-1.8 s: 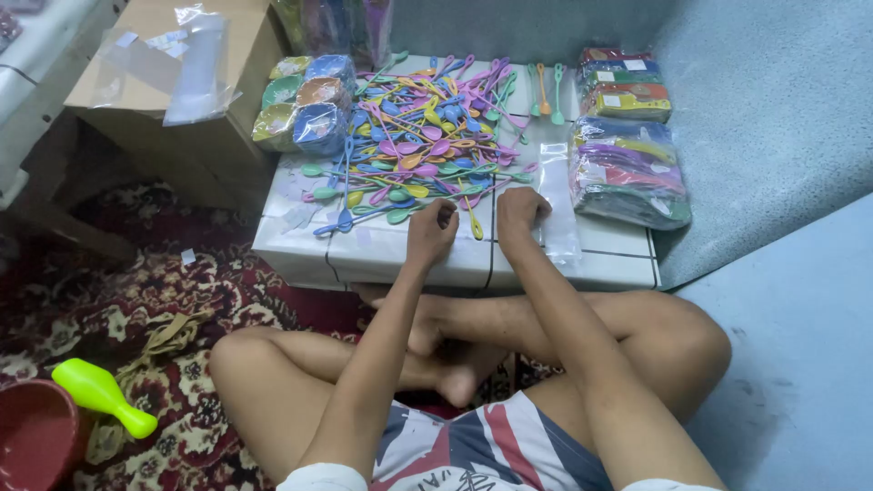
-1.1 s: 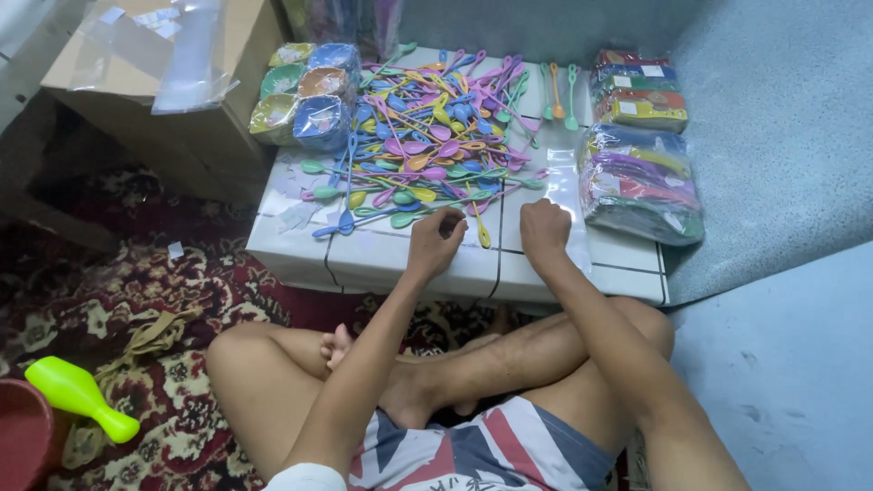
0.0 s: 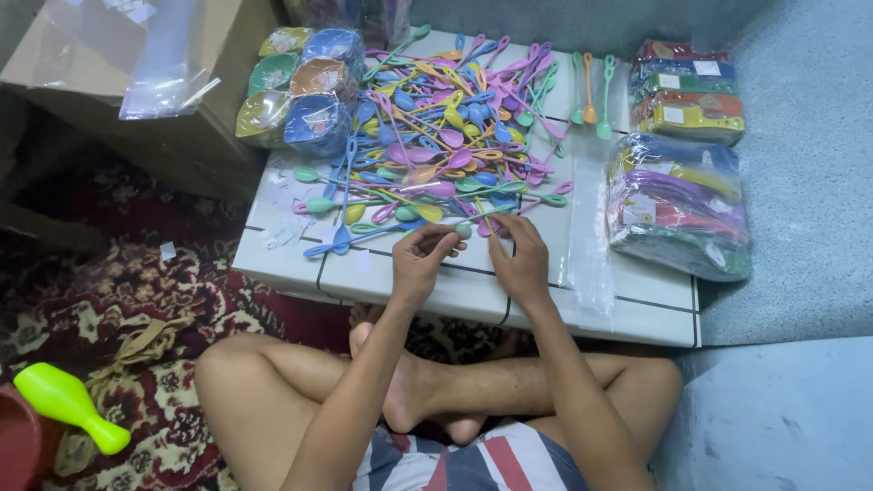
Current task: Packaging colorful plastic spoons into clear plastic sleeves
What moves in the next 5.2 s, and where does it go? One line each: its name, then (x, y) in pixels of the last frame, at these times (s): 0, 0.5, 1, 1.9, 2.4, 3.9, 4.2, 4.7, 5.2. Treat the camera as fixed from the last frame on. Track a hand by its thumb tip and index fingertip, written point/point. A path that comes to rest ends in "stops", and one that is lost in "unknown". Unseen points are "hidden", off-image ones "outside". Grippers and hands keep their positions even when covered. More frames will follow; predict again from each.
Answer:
yellow plastic spoon: (487, 224) (510, 223) (517, 218) (510, 204) (507, 213) (492, 194) (516, 194) (488, 213) (475, 213)
clear plastic sleeve: (420, 194) (421, 200) (419, 198) (420, 204) (417, 202) (407, 194) (410, 199) (409, 202) (399, 199)
green plastic spoon: hidden hidden hidden (508, 185) (502, 207) (510, 224) (526, 223) (496, 238) (481, 213)
right hand: (493, 237)/(490, 216) (520, 228)/(513, 214) (549, 229)/(543, 218) (525, 226)/(530, 209) (514, 231)/(536, 212) (509, 236)/(502, 217) (530, 230)/(521, 214) (480, 253)/(478, 251) (495, 233)/(483, 206)

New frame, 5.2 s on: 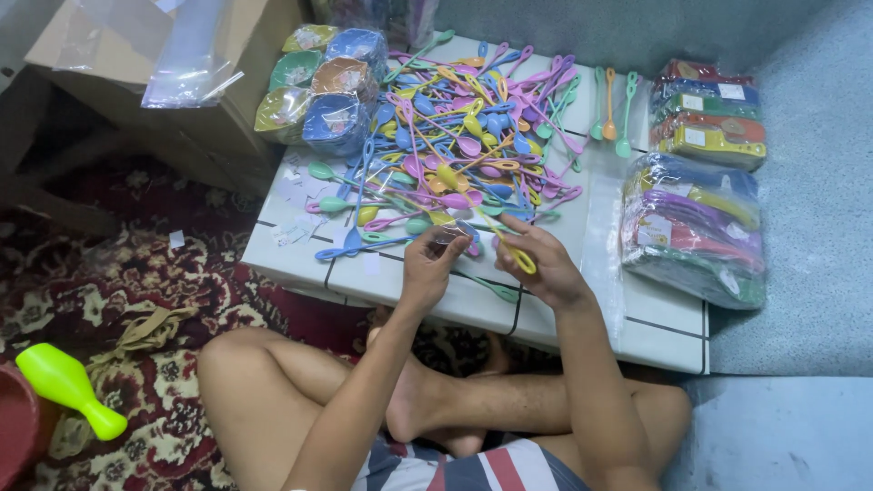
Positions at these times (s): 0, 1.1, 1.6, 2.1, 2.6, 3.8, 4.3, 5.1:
yellow plastic spoon: (487, 221) (508, 236) (551, 230) (547, 250) (547, 253) (541, 256) (536, 260) (475, 240)
clear plastic sleeve: (412, 202) (418, 205) (417, 200) (417, 200) (412, 204) (404, 210) (397, 215) (391, 224)
green plastic spoon: (494, 221) (535, 205) stops
left hand: (467, 236)/(464, 233) (475, 245)/(469, 239) (479, 244)/(478, 237) (481, 247)/(477, 243) (474, 241)/(474, 243) (463, 232)/(463, 240) (466, 231)/(465, 235) (436, 226)/(435, 230)
right hand: (507, 242)/(496, 214) (507, 262)/(521, 275) (534, 230)/(503, 229) (514, 242)/(517, 224) (513, 243)/(514, 229) (506, 249)/(500, 233) (496, 250)/(488, 238) (545, 236)/(526, 229)

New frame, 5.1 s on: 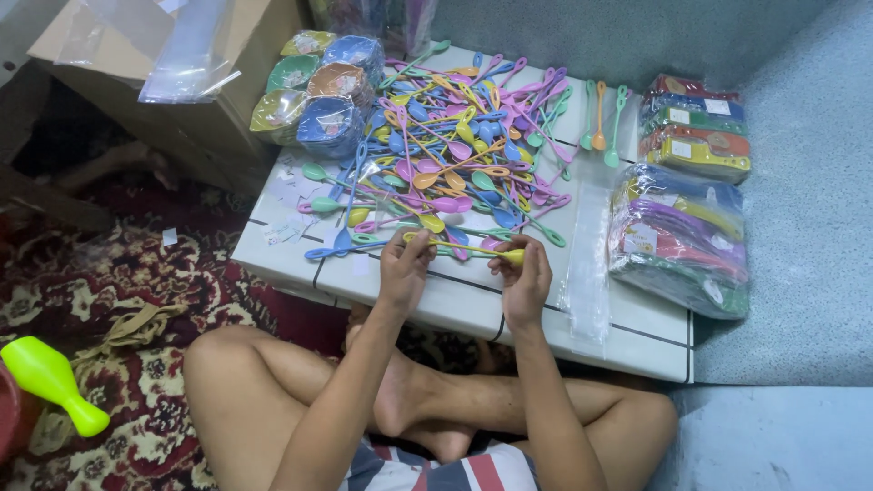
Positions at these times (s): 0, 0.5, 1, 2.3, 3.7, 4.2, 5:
yellow plastic spoon: (464, 247) (433, 245) (437, 241) (449, 228) (432, 209) (460, 199) (454, 205)
clear plastic sleeve: (382, 229) (408, 236) (416, 236) (438, 218) (427, 203) (459, 196) (454, 202)
left hand: (426, 232)/(425, 236) (471, 258)/(469, 250) (437, 232)/(446, 227) (437, 235)/(441, 228) (461, 252)/(451, 252) (475, 266)/(462, 231) (470, 265)/(461, 231)
right hand: (533, 245)/(515, 238) (477, 254)/(467, 234) (471, 256)/(466, 243) (476, 255)/(480, 235) (464, 264)/(467, 239) (466, 260)/(477, 246) (470, 265)/(470, 243)

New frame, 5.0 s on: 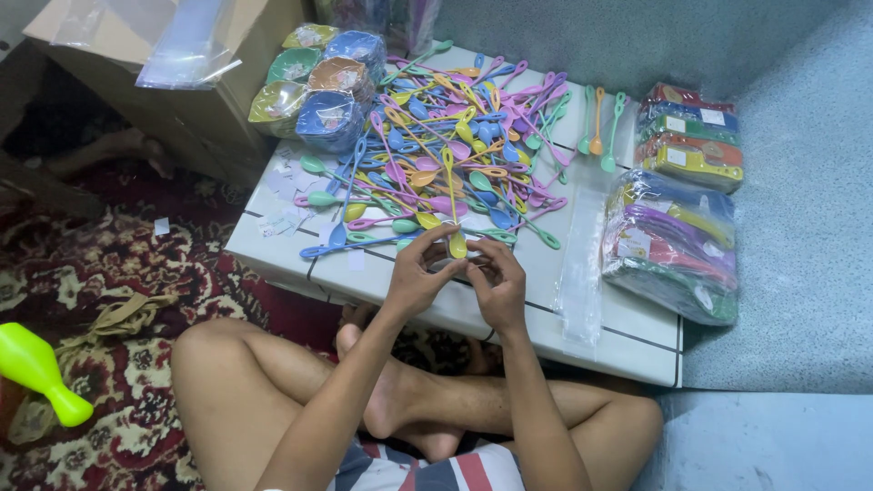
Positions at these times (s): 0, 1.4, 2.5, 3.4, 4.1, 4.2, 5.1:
yellow plastic spoon: (453, 202) (485, 202) (494, 208) (620, 122) (605, 119) stops
clear plastic sleeve: (453, 199) (485, 202) (494, 208) (620, 122) (605, 119) stops
clear plastic sleeve: hidden hidden hidden hidden (586, 253) (582, 256) (401, 203)
left hand: (468, 263)/(459, 228) (450, 249)/(452, 225) (451, 248)/(454, 235) (464, 268)/(463, 234) (462, 262)/(467, 246) (465, 263)/(467, 246) (438, 250)/(425, 222)
right hand: (468, 263)/(468, 241) (460, 275)/(453, 243) (453, 278)/(459, 238) (615, 166)/(649, 148) (580, 240)/(580, 234) (572, 231)/(574, 223) (537, 245)/(540, 224)

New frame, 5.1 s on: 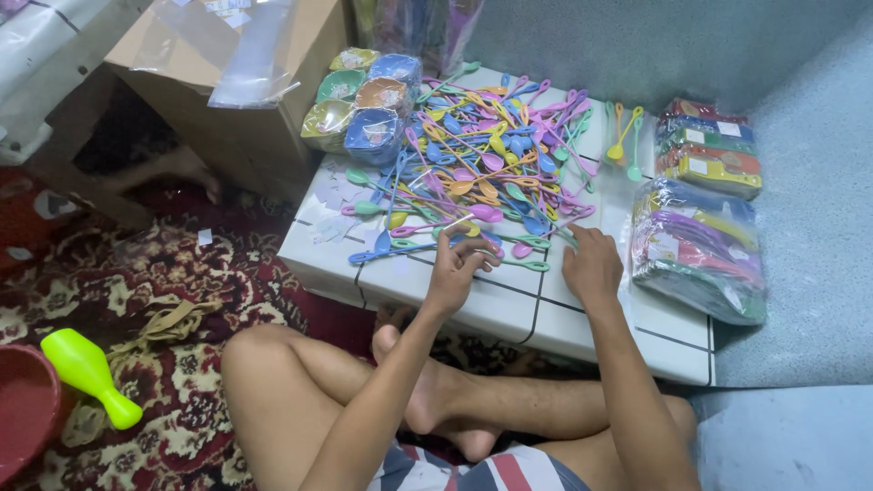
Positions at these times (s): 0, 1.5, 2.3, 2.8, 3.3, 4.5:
green plastic spoon: (550, 221) (554, 266) (555, 268) (552, 263) (527, 243) (524, 264)
clear plastic sleeve: (443, 211) (413, 206) (423, 207) (425, 212) (418, 220) (416, 253)
right hand: (569, 250)/(570, 231) (509, 252)/(517, 261) (509, 253)/(518, 260) (509, 250)/(516, 259) (563, 244)/(547, 234) (575, 251)/(534, 244)

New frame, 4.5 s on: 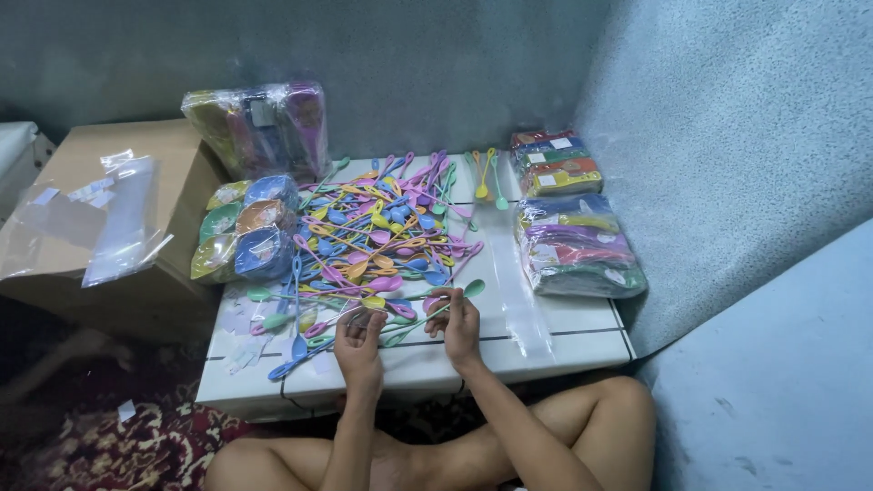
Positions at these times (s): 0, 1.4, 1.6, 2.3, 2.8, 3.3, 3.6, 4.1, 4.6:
green plastic spoon: (430, 315) (420, 308) (414, 308) (395, 312) (391, 319) (369, 292) (397, 271) (415, 280) (434, 273)
clear plastic sleeve: (327, 344) (325, 338) (323, 335) (335, 332) (368, 323) (366, 288) (397, 269) (414, 277) (434, 273)
left hand: (378, 316)/(361, 308) (381, 314)/(365, 308) (372, 314)/(360, 311) (372, 315)/(365, 313) (379, 315)/(372, 314) (412, 323)/(405, 314) (411, 330)/(384, 294) (399, 326)/(382, 299) (407, 324)/(398, 308)
right hand: (463, 287)/(431, 294) (433, 296)/(450, 276) (447, 290)/(457, 280) (454, 291)/(427, 318) (422, 309)/(413, 318) (410, 327)/(404, 303) (415, 314)/(414, 305) (408, 321)/(407, 316) (416, 314)/(416, 311)

